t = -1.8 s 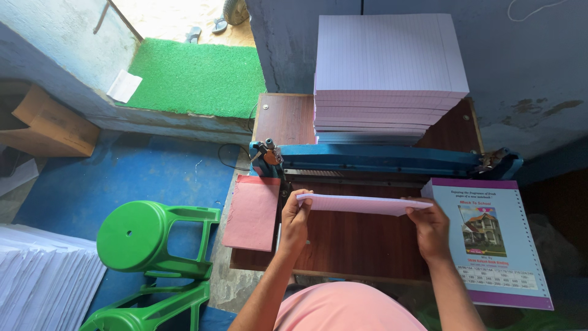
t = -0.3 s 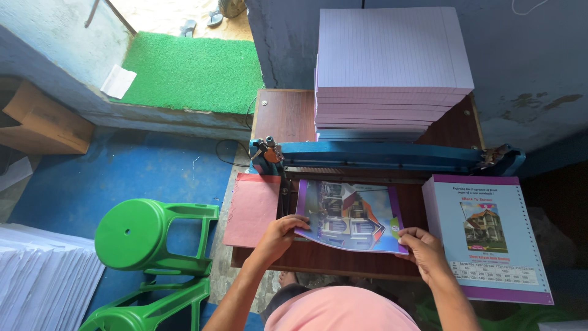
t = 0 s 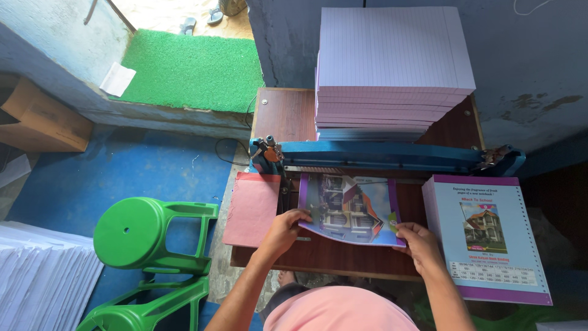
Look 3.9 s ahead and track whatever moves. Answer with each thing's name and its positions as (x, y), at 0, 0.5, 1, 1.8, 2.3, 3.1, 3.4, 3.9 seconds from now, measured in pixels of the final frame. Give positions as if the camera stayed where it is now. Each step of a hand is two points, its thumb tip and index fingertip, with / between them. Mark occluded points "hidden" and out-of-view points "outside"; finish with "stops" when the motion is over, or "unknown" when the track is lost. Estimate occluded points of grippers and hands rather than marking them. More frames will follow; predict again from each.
paper bundle with purple house-picture cover: (350, 211) (347, 204) (338, 203) (338, 201) (334, 201) (329, 193) stops
left hand: (297, 229)/(309, 219) (305, 237)/(312, 204) (331, 239)/(333, 236) (321, 227)/(321, 227) (318, 224)/(316, 224) (310, 216)/(313, 214) stops
right hand: (398, 229)/(395, 227) (389, 216)/(387, 214) (383, 216)/(384, 209) (377, 201)/(374, 200) (375, 194)/(371, 197) (371, 180)/(367, 181) (369, 181)/(366, 181) (362, 179)/(363, 180)

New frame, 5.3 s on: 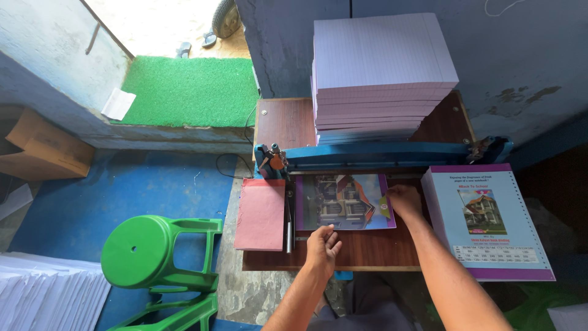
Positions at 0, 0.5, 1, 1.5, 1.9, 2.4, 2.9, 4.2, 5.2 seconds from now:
paper bundle with purple house-picture cover: (345, 202) (346, 202) (347, 207) (352, 216) (355, 214) (398, 186) (423, 191) (494, 224) (496, 222)
left hand: (330, 226)/(330, 226) (323, 225)/(328, 226) (325, 234)/(329, 235) (342, 252)/(332, 256) (358, 245)/(369, 225) (368, 200)/(377, 182) (400, 179)/(401, 172) (464, 206)/(453, 197) (499, 219)/(449, 206)
right hand: (384, 186)/(383, 187) (384, 186)/(382, 188) (387, 200)/(386, 204) (393, 219)/(393, 219) (400, 217)/(398, 216) (410, 206)/(408, 183) (460, 218)/(453, 212) (531, 245)/(545, 237) (548, 210)/(528, 219)

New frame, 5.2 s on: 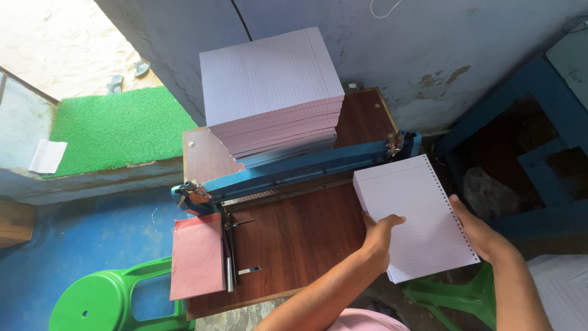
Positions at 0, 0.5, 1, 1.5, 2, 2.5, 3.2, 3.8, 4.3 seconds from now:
paper bundle with purple house-picture cover: (416, 217) (418, 217) (418, 215) (395, 225) stops
bundle of lined sheets: (269, 75) (269, 75) (269, 75) (269, 75) (269, 75) (265, 72) (261, 67) (265, 72) (265, 102)
left hand: (405, 222)/(368, 212) (408, 226)/(373, 218) (401, 220)/(376, 222) (320, 182)/(320, 176) (276, 191)/(282, 186) (270, 188)/(277, 186) (255, 108)/(268, 105) (235, 96)/(246, 102) (227, 137)/(236, 145)
right hand: (452, 199)/(446, 206) (450, 200)/(450, 206) (443, 198)/(450, 203) (369, 120)/(371, 108) (287, 108)/(289, 99) (287, 104)/(289, 100) (285, 95)/(286, 91) (294, 101)/(299, 97) (329, 117)/(312, 128)

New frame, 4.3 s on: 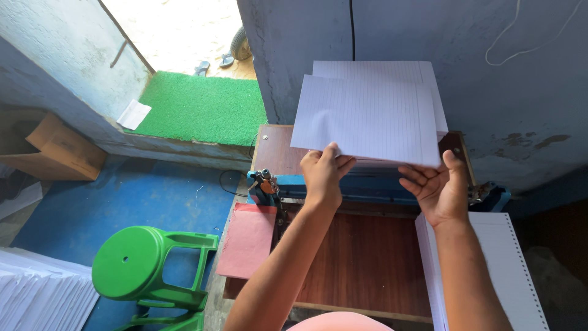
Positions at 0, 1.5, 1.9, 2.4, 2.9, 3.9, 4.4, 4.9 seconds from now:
bundle of lined sheets: (367, 120) (335, 248) (337, 243) (336, 239) (333, 239) stops
left hand: (332, 142)/(339, 152) (310, 275)/(313, 280) (314, 266)/(318, 269) (313, 260)/(317, 263) (316, 261)/(313, 265) (312, 269)/(314, 266) (311, 273)/(316, 268) (310, 279)/(312, 270)
right hand: (445, 150)/(416, 156) (377, 280)/(372, 282) (377, 267)/(373, 269) (374, 262)/(370, 262) (372, 262)/(368, 262) (361, 279)/(376, 248) (360, 279)/(373, 252) (361, 279)/(370, 255)

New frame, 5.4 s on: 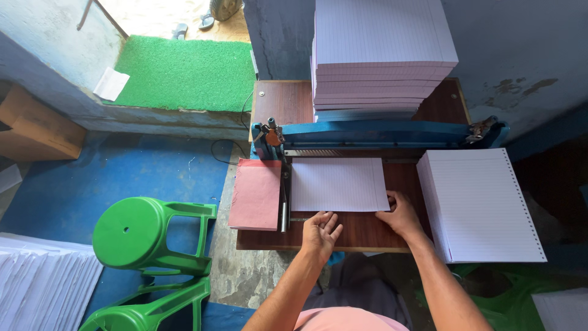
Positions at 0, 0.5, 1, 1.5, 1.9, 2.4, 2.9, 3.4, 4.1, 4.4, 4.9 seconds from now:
bundle of lined sheets: (338, 185) (338, 184) (340, 182) (340, 182) (340, 182) (341, 184) (347, 189) (357, 180) (393, 159) (444, 180) (500, 203)
left hand: (326, 215)/(324, 210) (324, 214)/(326, 210) (324, 213)/(327, 210) (324, 213)/(326, 210) (321, 208)/(325, 209) (322, 213)/(326, 215) (356, 230)/(357, 211) (352, 199)/(362, 189) (356, 156)/(358, 148) (395, 163)/(393, 156) (450, 172)/(448, 174)
right hand: (372, 211)/(382, 190) (371, 210)/(381, 187) (372, 209)/(381, 187) (373, 210)/(383, 187) (381, 196)/(388, 186) (381, 199)/(377, 199) (387, 214)/(383, 212) (417, 190)/(392, 199) (426, 185)/(420, 181) (479, 202)/(472, 197) (531, 219)/(531, 217)

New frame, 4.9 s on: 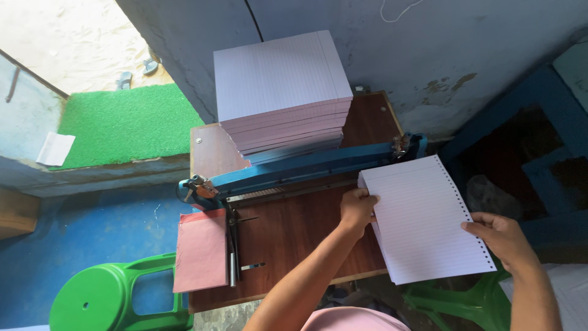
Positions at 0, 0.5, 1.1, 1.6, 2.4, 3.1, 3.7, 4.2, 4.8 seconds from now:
bundle of lined sheets: (427, 219) (423, 217) (423, 217) (422, 216) (420, 215) (407, 218) stops
left hand: (377, 196)/(377, 196) (375, 198)/(370, 195) (377, 199)/(368, 194) (377, 199)/(366, 195) (382, 193)/(357, 201) (327, 187)/(320, 182) (318, 184)/(314, 178) (318, 183)/(317, 176) (269, 100)/(283, 104)
right hand: (463, 226)/(465, 221) (456, 226)/(460, 214) (457, 225)/(460, 213) (454, 221)/(460, 215) (444, 180)/(462, 173) (320, 102)/(318, 93) (320, 99)/(321, 92) (322, 98)/(323, 93) (321, 93)/(322, 86)

